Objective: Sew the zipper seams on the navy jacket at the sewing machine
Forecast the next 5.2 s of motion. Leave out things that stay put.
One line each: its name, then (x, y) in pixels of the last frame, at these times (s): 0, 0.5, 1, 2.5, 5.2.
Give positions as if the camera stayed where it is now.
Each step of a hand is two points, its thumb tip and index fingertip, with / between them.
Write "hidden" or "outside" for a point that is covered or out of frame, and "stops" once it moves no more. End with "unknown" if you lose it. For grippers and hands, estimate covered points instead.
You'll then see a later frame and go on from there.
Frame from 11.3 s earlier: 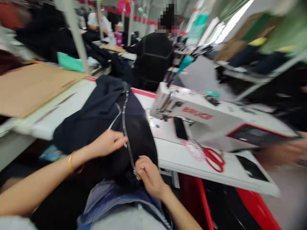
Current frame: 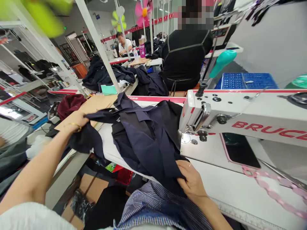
navy jacket: (141, 137) (147, 138) (139, 134) (134, 135) (123, 112)
left hand: (86, 111)/(84, 107) (142, 149)/(154, 137) (105, 151)/(110, 143) (164, 139)/(169, 130) (21, 200)/(18, 202)
right hand: (179, 173)/(170, 166) (180, 168)/(175, 164) (179, 154)/(173, 148) (171, 172)/(171, 177) unknown

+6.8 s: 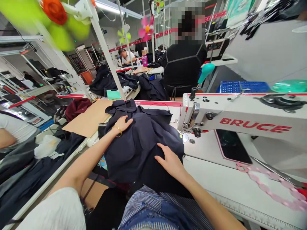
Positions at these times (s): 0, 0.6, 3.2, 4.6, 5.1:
navy jacket: (130, 110) (130, 110) (143, 116) (144, 117) (146, 113)
navy fabric panel: (141, 153) (153, 154) (155, 159) (154, 156) (155, 154)
left hand: (133, 121)/(131, 120) (162, 122)/(159, 123) (177, 136)/(174, 136) (174, 137)/(173, 138) (174, 136)/(173, 138)
right hand: (158, 156)/(157, 144) (174, 155)/(171, 141) (183, 147)/(178, 148) (181, 143)/(178, 143) (176, 146)/(177, 144)

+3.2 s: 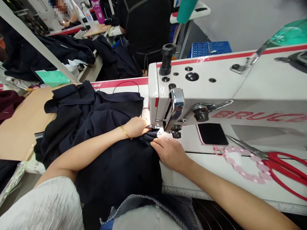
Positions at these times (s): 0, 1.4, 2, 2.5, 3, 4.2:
navy jacket: (91, 118) (91, 119) (96, 111) (133, 108) (112, 113) (90, 123)
navy fabric panel: (125, 171) (123, 170) (125, 163) (145, 142) (133, 163) (128, 174)
right hand: (158, 145)/(153, 145) (154, 141)/(151, 140) (150, 145)/(151, 141) (146, 146)/(153, 140) (152, 147)/(154, 141) (160, 138)/(153, 133)

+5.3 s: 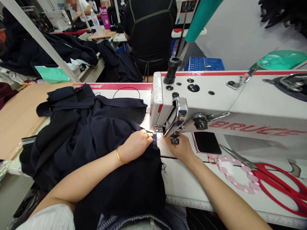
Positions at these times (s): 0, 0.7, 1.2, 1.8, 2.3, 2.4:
navy jacket: (91, 128) (90, 128) (87, 129) (99, 117) (100, 118) (78, 131)
navy fabric panel: (130, 182) (127, 180) (125, 180) (132, 173) (129, 181) (129, 188)
left hand: (149, 141)/(147, 145) (151, 137)/(150, 137) (150, 135)/(149, 137) (148, 133)/(149, 137) (151, 164)/(154, 148) (150, 163)/(154, 146)

